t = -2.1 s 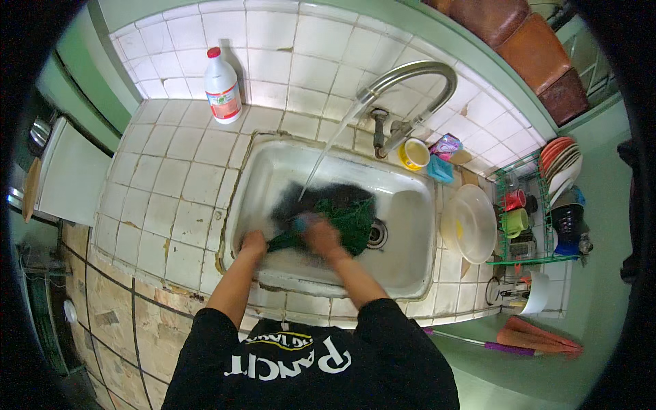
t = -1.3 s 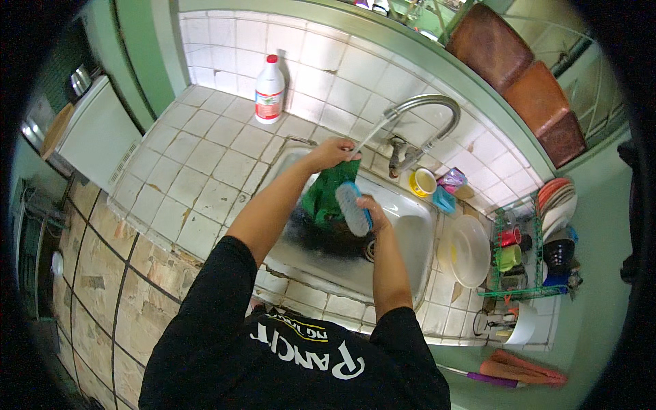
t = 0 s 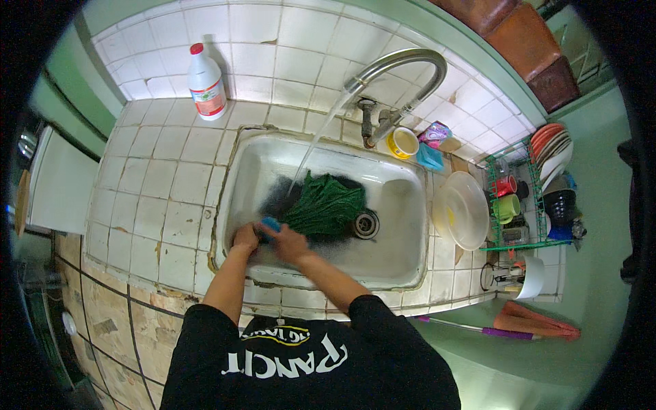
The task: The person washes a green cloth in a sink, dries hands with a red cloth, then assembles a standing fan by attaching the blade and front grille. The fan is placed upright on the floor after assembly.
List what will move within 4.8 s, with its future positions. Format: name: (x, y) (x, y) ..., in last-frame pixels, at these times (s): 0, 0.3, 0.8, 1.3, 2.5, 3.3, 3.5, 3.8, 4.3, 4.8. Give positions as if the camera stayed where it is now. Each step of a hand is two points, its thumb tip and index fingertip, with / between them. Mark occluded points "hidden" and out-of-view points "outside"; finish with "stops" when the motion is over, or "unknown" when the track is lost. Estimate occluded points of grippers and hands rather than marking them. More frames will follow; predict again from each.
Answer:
green cloth: (323, 207) (328, 203) (324, 206) (314, 210) (338, 204) (293, 188) (290, 185) (293, 156) (294, 168) (304, 171)
blue scrub brush: (270, 225) (303, 207) (283, 215) (349, 194) hidden (385, 211) stops
left hand: (259, 234)/(254, 231) (258, 236)/(254, 235) (258, 238)/(252, 235) (257, 240)/(254, 239) (292, 169)/(293, 169) (306, 153)/(293, 162) (311, 147)/(301, 152) (274, 126)/(288, 133) (285, 153)/(304, 143) (320, 140)/(314, 149)
right hand: (299, 232)/(294, 213) (324, 223)/(316, 202) (319, 218)/(310, 200) (340, 210)/(339, 186) (357, 184)/(359, 171) (297, 130)/(294, 137) (307, 140)/(292, 145) (318, 151)/(304, 150) (300, 139)/(298, 135) (297, 187)/(293, 137)

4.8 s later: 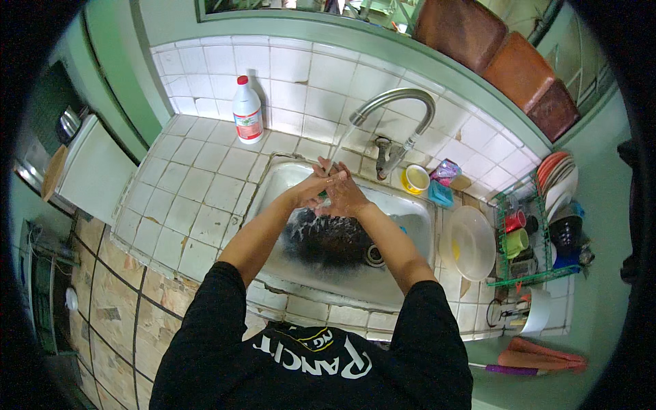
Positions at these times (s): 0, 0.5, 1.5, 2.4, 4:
green cloth: (323, 195) (320, 204) (316, 220) (330, 205) (270, 257)
left hand: (338, 167)/(334, 178) (311, 169)/(312, 190) (316, 192)/(321, 196) (338, 179)/(342, 197) (297, 244)/(291, 239)
right hand: (316, 208)/(316, 164) (313, 198)/(319, 186) (313, 201)/(308, 200) (340, 215)/(359, 184) (275, 263)/(278, 253)

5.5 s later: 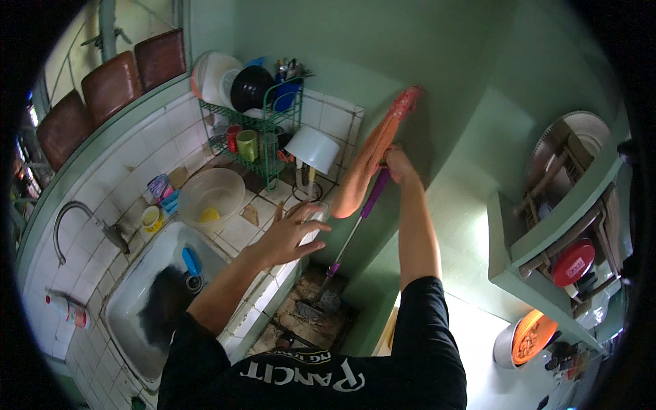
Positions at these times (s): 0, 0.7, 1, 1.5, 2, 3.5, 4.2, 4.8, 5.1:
red-orange hand towel: (373, 154) (386, 148) (375, 159) (377, 158) (388, 139) (380, 140) (384, 136) (375, 147) (377, 163)
left hand: (321, 246)/(323, 229) (382, 173)/(387, 173) (360, 171)/(365, 170) (364, 196)/(369, 195) (364, 170)/(367, 167) (355, 126)/(364, 116) (405, 201)/(406, 166) (371, 164)/(383, 168) (362, 179)/(374, 180)
right hand: (381, 148)/(374, 147) (394, 168)/(381, 172) (369, 167)/(392, 156) (371, 153)/(372, 150) (364, 151)/(371, 146) (369, 169)/(367, 162) (394, 170)/(393, 163) (356, 167)/(358, 173) (358, 178)/(358, 182)

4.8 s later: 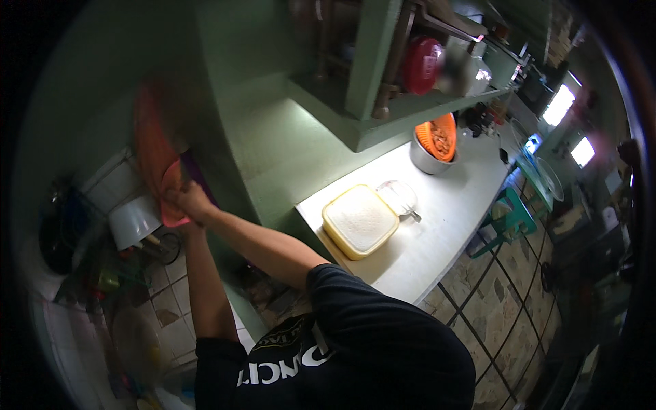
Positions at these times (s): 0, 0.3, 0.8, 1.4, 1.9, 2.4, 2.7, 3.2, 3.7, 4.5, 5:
red-orange hand towel: (161, 164) (173, 175) (173, 170) (201, 213) hidden hidden hidden hidden hidden hidden hidden
white wire fan grille with rim clips: hidden hidden hidden (528, 148) (528, 148) (528, 148) (528, 148) (528, 148) (528, 148) (529, 150) (544, 152)
white wire fan grille with slotted hub: hidden hidden hidden (551, 180) (551, 180) (551, 180) (551, 180) (551, 180) (551, 180) (560, 181) (566, 181)
blue fan blade: hidden hidden hidden (528, 155) (528, 155) (528, 155) (528, 155) (528, 155) (528, 155) (528, 155) (544, 158)
dark round fan knob: hidden hidden hidden hidden hidden hidden hidden (550, 189) (550, 189) (561, 190) (566, 189)
dark round fan lock nut: hidden hidden hidden hidden hidden hidden hidden hidden (532, 156) (532, 155) (547, 158)
left hand: (173, 180)/(185, 168) (179, 200)/(188, 186) (191, 197)/(192, 184) (220, 243)/(204, 239) (458, 199)/(455, 187) (548, 203)/(550, 202) (566, 209)/(568, 210) (557, 210)/(554, 206) (527, 166)/(518, 166) (522, 160)/(519, 162) (541, 169)/(535, 166)
right hand: (168, 195)/(176, 194) (177, 201)/(182, 202) (162, 207)/(167, 194) (481, 296)/(485, 288) (494, 331)/(495, 325) (507, 327)/(505, 329) (499, 343)/(495, 347) (548, 302)/(546, 306) (561, 208)/(563, 210) (566, 204)/(563, 202) (570, 201)/(569, 200)

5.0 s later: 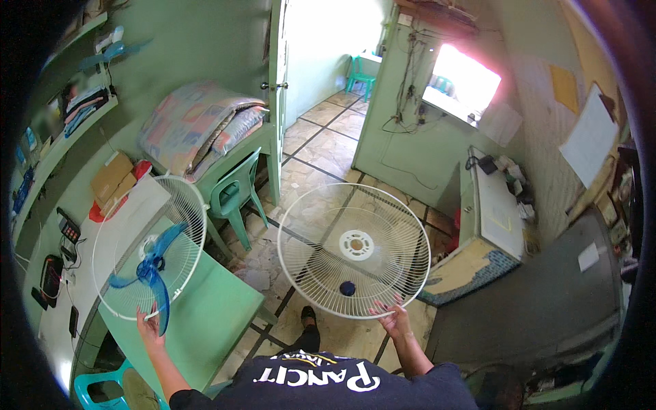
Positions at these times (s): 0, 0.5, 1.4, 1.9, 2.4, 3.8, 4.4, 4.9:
white wire fan grille with rim clips: (150, 247) (297, 143) (335, 74) (338, 57) (355, 52) (411, 62) (442, 70) (460, 79)
white wire fan grille with slotted hub: (355, 247) (370, 193) (333, 102) (334, 86) (355, 76) (426, 82) (448, 89) (474, 95)
blue fan blade: (148, 271) (286, 162) (330, 83) (333, 63) (350, 57) (406, 64) (437, 71) (456, 80)
dark round fan knob: (347, 288) (362, 220) hidden hidden hidden (419, 86) (440, 90) (468, 95)
dark round fan lock nut: (159, 263) (301, 159) (336, 84) (338, 64) (355, 58) (408, 67) (439, 75) (457, 83)
left hand: (143, 312)/(140, 303) (253, 201)/(251, 191) (314, 100)/(310, 100) (320, 75)/(317, 75) (338, 66)/(337, 67) (397, 67)/(395, 69) (428, 73)/(427, 75) (447, 82)/(447, 83)
right hand: (389, 309)/(394, 293) (391, 241)/(394, 237) (353, 125)/(353, 125) (349, 104)/(350, 106) (364, 90)/(366, 94) (423, 93)/(427, 99) (444, 98)/(448, 104) (469, 104)/(473, 109)

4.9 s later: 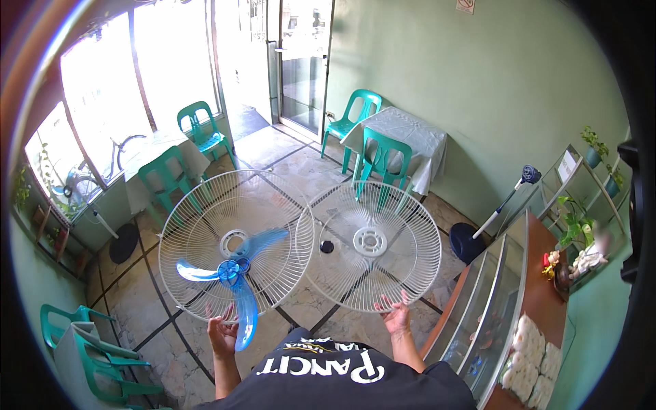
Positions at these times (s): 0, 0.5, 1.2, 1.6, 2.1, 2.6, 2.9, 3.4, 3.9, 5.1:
white wire fan grille with rim clips: (237, 244) (289, 138) (359, 104) (380, 100) (396, 106) (407, 123) stops
white wire fan grille with slotted hub: (370, 244) (403, 175) (424, 133) (414, 129) (445, 156) (464, 154) (435, 125) (401, 99) (369, 87) (387, 92)
blue fan blade: (230, 272) (278, 156) (349, 114) (371, 108) (389, 114) (401, 131) (405, 113) stops
dark round fan knob: (326, 247) (373, 162) (404, 120) (394, 119) (424, 151) (445, 151) (414, 120) (394, 101) (420, 123) (413, 124)
dark round fan lock nut: (243, 265) (285, 160) (354, 118) (377, 112) (395, 115) (406, 131) hidden hidden hidden (429, 124)
left hand: (215, 317)/(219, 315) (257, 185)/(260, 184) (335, 126)/(330, 126) (358, 116)/(354, 115) (377, 116)/(373, 117) (390, 133)/(386, 135) (383, 106)/(389, 113) (383, 105)/(380, 105) (354, 94)/(349, 94) (362, 92)/(365, 93)
right hand: (395, 305)/(402, 290) (409, 216)/(418, 215) (427, 154)/(433, 159) (418, 147)/(423, 151) (451, 171)/(458, 173) (467, 168)/(473, 173) (458, 140)/(459, 143) (393, 108)/(395, 107) (419, 130)/(423, 130) (425, 125)/(428, 125)

